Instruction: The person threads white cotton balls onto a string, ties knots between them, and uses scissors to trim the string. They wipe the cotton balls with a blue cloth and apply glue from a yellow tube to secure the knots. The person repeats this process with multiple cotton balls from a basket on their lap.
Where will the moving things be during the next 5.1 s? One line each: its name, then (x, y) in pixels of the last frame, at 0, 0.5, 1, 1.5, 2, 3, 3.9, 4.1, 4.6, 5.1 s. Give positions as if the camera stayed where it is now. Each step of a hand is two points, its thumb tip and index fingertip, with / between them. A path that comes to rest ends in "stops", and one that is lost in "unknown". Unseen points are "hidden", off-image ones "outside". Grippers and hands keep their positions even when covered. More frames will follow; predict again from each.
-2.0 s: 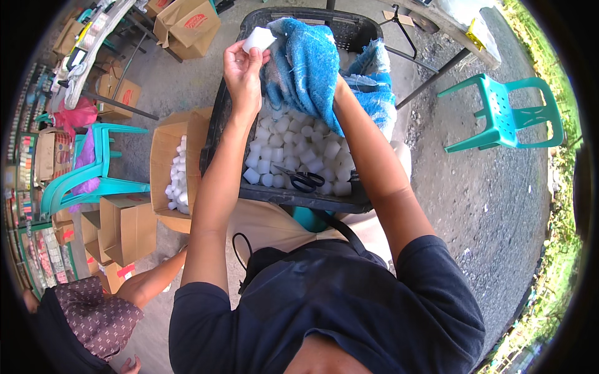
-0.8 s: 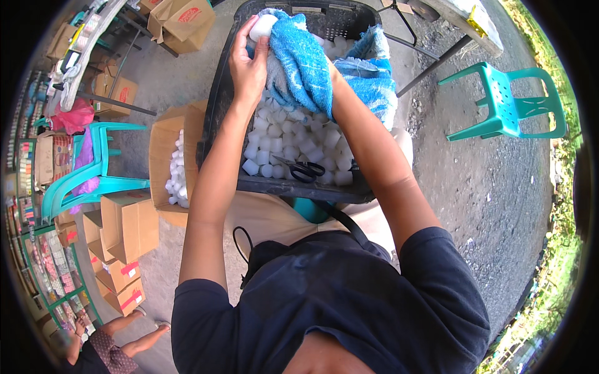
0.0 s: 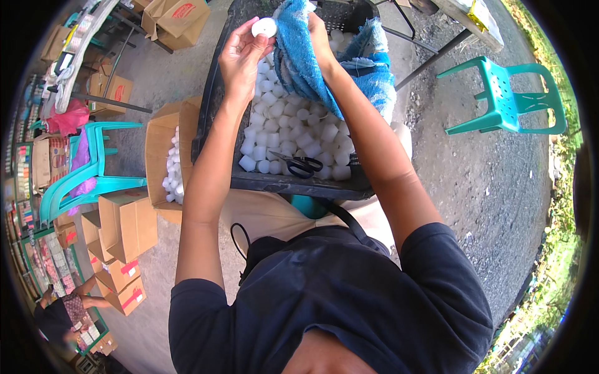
small white cylindrical candle: (264, 29) (261, 44) (267, 43) (266, 43) (257, 102) (264, 123) (277, 145) (274, 129) (268, 106) (271, 111)
blue and white towel: (318, 64) (325, 70) (343, 86) stops
yellow utility knife: hidden hidden hidden (358, 12) (312, 129) (319, 135) (325, 138) (333, 118) (325, 129) (328, 129)
left hand: (267, 36)/(258, 18) (273, 45)/(265, 31) (238, 31)/(269, 38) (266, 47)/(272, 30) (220, 88)/(254, 90) (226, 103)/(264, 114) (248, 104)/(287, 136) (245, 103)/(286, 121) (288, 119)/(257, 89) (290, 129)/(260, 97)
right hand: (286, 15)/(283, 17) (276, 32)/(278, 26) outside (355, 14)/(353, 5) (306, 143)/(312, 119) (311, 151)/(319, 126) (319, 151)/(323, 125) (325, 133)/(331, 113) (316, 144)/(329, 122) (317, 144)/(329, 120)

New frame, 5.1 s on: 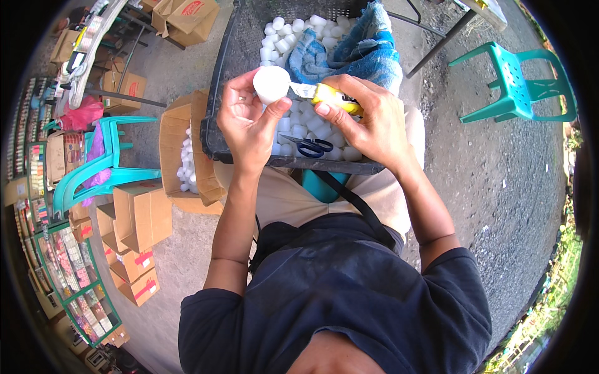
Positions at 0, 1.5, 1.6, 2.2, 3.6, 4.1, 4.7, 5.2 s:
small white cylindrical candle: (271, 83) (231, 104) (237, 105) (246, 84) (240, 41) (276, 84) (262, 71) (269, 72)
blue and white towel: (351, 58) (351, 58) (351, 58) (351, 58) (327, 67) (336, 62) stops
yellow utility knife: (328, 97) (314, 49) (310, 38) hidden hidden hidden hidden hidden
white wick string: hidden hidden hidden hidden hidden (304, 50) (285, 70) (278, 51)
left hand: (290, 98)/(261, 71) (211, 115)/(244, 77) (233, 109)/(252, 81) (228, 74)/(243, 79) (233, 28)/(246, 38) (288, 53)/(299, 65) (261, 39)/(269, 45) (267, 37)/(271, 53)
right hand: (317, 111)/(329, 90) (313, 52)/(325, 37) (310, 33)/(323, 18) outside (308, 30)/(297, 19) (311, 59)/(310, 58) (306, 87)/(307, 87) (289, 55)/(289, 55)

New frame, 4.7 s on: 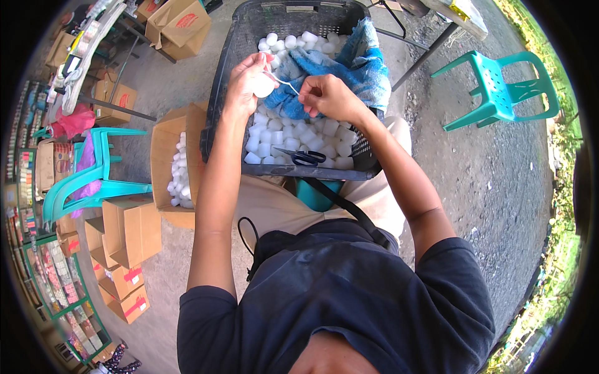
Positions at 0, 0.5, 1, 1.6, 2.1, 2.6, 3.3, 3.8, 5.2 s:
small white cylindrical candle: (262, 84) (268, 85) (260, 82) (259, 80) (270, 76) (272, 66) (271, 58) (278, 61) (288, 81)
white wick string: (284, 83) (278, 65) (285, 83) (284, 83) (297, 75) (296, 67) (295, 68) (295, 72) (315, 102)
left hand: (262, 53)/(269, 59) (268, 52)/(270, 67) (241, 53)/(250, 58) (238, 50)/(249, 58) (255, 58)/(266, 58) (272, 63)/(264, 54) (274, 61)/(264, 44) (279, 64)/(269, 46) (291, 77)/(291, 69)
right hand: (303, 100)/(304, 101) (289, 69)/(289, 69) (279, 87)/(283, 82) (283, 88)/(286, 83) (291, 78)/(293, 75) (296, 70)/(299, 67) (291, 72)/(295, 70) (294, 74)/(297, 72) (307, 71)/(303, 64)

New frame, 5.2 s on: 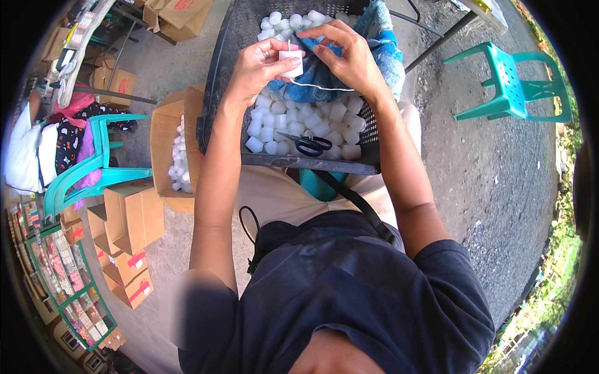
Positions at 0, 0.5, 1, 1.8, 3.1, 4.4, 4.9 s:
small white cylindrical candle: (291, 64) (294, 64) (275, 63) (282, 62) (283, 61) (251, 70) (268, 84)
blue-handled scissors: (306, 143) (306, 143) (306, 143) (306, 143) (306, 143) (306, 141) (367, 33)
white wick string: (320, 87) (318, 85) (302, 84) (300, 91) (300, 87) (302, 94) (310, 102)
left hand: (294, 60)/(295, 50) (292, 61)/(293, 47) (277, 42)/(287, 48) (289, 44)/(288, 48) (272, 35)/(280, 36) (259, 78)/(256, 62) (274, 94)/(268, 74)
right hand: (312, 53)/(307, 45) (339, 21)/(343, 21) (295, 54)/(297, 51) (298, 46)/(300, 43) (296, 47)/(301, 45) (316, 139)/(306, 128) (333, 47)/(329, 7)

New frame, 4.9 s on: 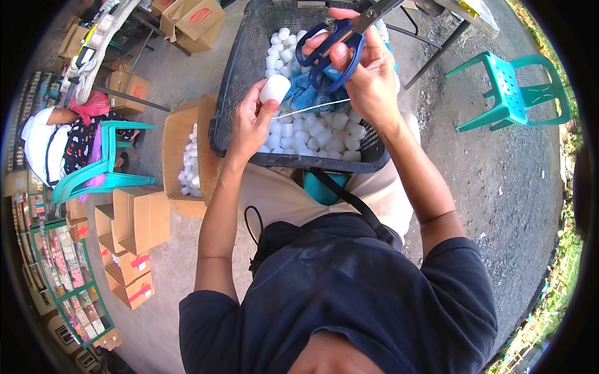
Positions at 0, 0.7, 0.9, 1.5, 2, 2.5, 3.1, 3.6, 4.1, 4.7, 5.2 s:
small white cylindrical candle: (274, 91) (286, 112) (284, 113) (283, 109) (279, 104) (210, 91) (218, 102) (177, 168) hidden hidden hidden
blue and white towel: (328, 86) (328, 86) (328, 86) (328, 86) (328, 86) (328, 86) (328, 86) (328, 86) (376, 64) (375, 65) (368, 66)
blue-handled scissors: (346, 39) (342, 65) (325, 73) (349, 46) (326, 57) (273, 118) (276, 120) (308, 137) stops
white wick string: (312, 108) (310, 131) (300, 131) (311, 120) (297, 123) (297, 87) (297, 99) (297, 99) (297, 99) (383, 105) (365, 90)
left hand: (279, 98)/(275, 83) (287, 118)/(287, 101) (287, 115)/(286, 99) (282, 122)/(287, 106) (275, 115)/(284, 103) (209, 96)/(212, 85) (217, 104)/(215, 97) (171, 159)/(168, 161) (332, 87)/(334, 84) (354, 89)/(348, 90) (337, 81)/(332, 82)
right hand: (325, 54)/(322, 22) (324, 86)/(320, 46) (313, 96)/(305, 57) (317, 79)/(304, 42) (306, 87)/(294, 52) (260, 119)/(263, 128) (257, 119)/(270, 124) (327, 103)/(323, 99) (401, 71)/(396, 62) (387, 97)/(390, 80) (385, 99)/(392, 79)

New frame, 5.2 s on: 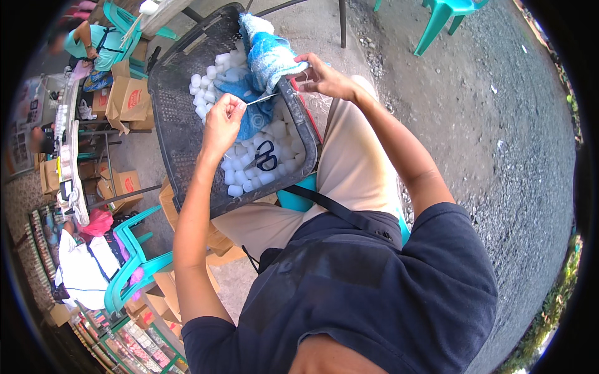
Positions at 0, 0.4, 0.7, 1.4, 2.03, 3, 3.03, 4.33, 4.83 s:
white wick string: (267, 97) (266, 99) (273, 96) (264, 101) (283, 86) (307, 81) (309, 82) (295, 120) (300, 118)
left hand: (243, 104)/(241, 108) (214, 123)/(214, 124) (207, 130)/(205, 133) (210, 135)/(208, 139) (211, 134)/(211, 138) (303, 62)/(299, 60) (303, 64)/(298, 60) (287, 92)/(285, 94) (277, 81)/(277, 87)
right hand: (301, 85)/(296, 61) (314, 86)/(304, 66) (336, 68)/(336, 62) (309, 85)/(306, 82) (342, 45)/(337, 48) (349, 53)/(335, 46) (341, 55)/(330, 49) (330, 96)/(331, 91) (359, 71)/(352, 72)

